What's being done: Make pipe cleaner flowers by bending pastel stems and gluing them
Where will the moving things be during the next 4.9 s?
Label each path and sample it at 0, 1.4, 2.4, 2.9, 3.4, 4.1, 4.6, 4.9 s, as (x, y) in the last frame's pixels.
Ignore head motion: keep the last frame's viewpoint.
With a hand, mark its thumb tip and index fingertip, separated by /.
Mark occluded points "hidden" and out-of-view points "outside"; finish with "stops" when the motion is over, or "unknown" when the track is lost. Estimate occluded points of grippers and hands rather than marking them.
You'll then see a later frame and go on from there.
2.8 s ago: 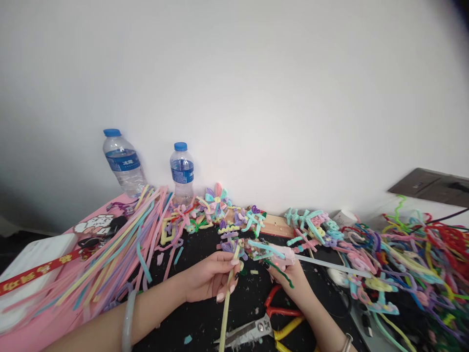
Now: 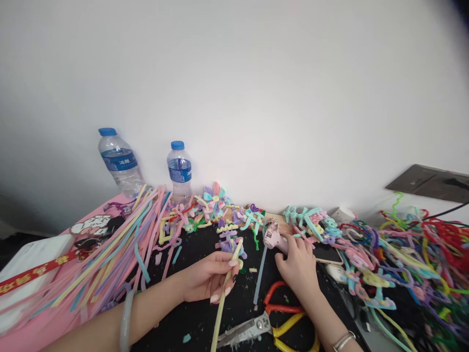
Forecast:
pale yellow pipe cleaner: (222, 298) (221, 306) (220, 308) stops
left hand: (237, 263)/(235, 275) (244, 289)/(241, 309) (244, 288)/(240, 309) (243, 290)/(240, 308) (244, 293)/(239, 312) stops
right hand: (285, 251)/(285, 235) (253, 268)/(266, 287) (255, 271)/(264, 288) (260, 262)/(265, 291) (255, 270)/(258, 297) (251, 274)/(257, 299) stops

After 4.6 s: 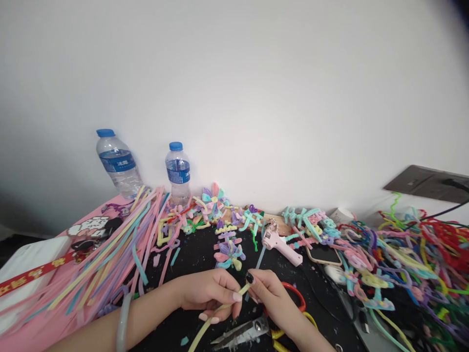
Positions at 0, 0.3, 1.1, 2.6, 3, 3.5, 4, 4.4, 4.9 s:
pale yellow pipe cleaner: (216, 313) (216, 311) (217, 310) (223, 302) (225, 300) (230, 292) stops
left hand: (242, 296)/(235, 317) (242, 296)/(235, 317) (241, 293)/(236, 313) (241, 271)/(240, 286) (240, 272)/(238, 284) (238, 258)/(237, 273) stops
right hand: (247, 274)/(257, 298) (247, 276)/(257, 298) (249, 272)/(255, 296) (278, 253)/(278, 236) (281, 250)/(282, 236) (273, 250)/(271, 238) (263, 261)/(260, 258) (264, 261)/(260, 254) (263, 261)/(258, 247)

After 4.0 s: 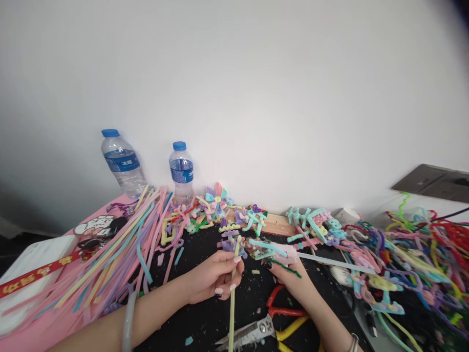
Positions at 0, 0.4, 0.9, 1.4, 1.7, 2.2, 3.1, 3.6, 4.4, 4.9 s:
right hand: (268, 261)/(264, 259) (268, 262)/(264, 255) (267, 262)/(262, 248) stops

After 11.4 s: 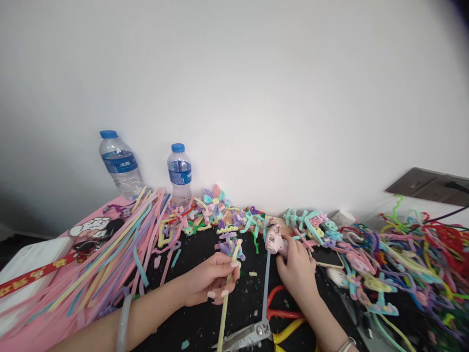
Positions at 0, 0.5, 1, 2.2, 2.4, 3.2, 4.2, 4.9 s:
pale yellow pipe cleaner: (226, 296) (218, 308) (211, 314) (205, 317) (206, 316) (204, 318) stops
left hand: (239, 262)/(237, 279) (245, 288)/(240, 315) (247, 296)/(244, 326) (247, 289)/(243, 316) (246, 291)/(244, 318) (246, 296)/(244, 323) stops
right hand: (283, 253)/(281, 238) (264, 269)/(259, 280) (261, 276)/(253, 291) (255, 274)/(258, 290) (259, 266)/(260, 291) (253, 273)/(254, 297) (248, 277)/(255, 300) (250, 276)/(258, 297)

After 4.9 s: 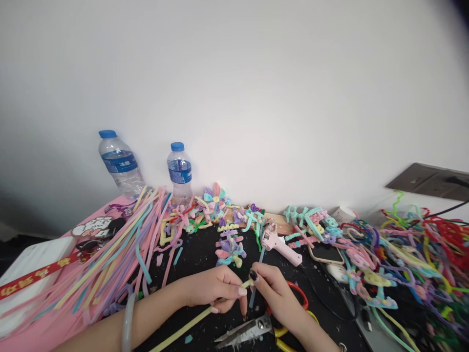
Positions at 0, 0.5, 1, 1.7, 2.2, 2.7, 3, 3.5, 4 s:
pale yellow pipe cleaner: (203, 314) (204, 315) (205, 314) (208, 316) (208, 315) (208, 315) (214, 314) (235, 308) (232, 309)
left hand: (248, 291)/(245, 318) (247, 292)/(244, 318) (248, 291)/(245, 317) (251, 293)/(242, 323) (248, 294)/(244, 322) (249, 294)/(244, 323) (249, 292)/(245, 318) (250, 292)/(247, 307) (246, 293)/(245, 316)
right hand: (251, 272)/(259, 293) (249, 275)/(261, 293) (250, 274)/(262, 294) (249, 281)/(257, 297) (251, 280)/(250, 295) (244, 281)/(252, 302) (256, 268)/(256, 290) (256, 269)/(252, 277) (257, 267)/(251, 267)

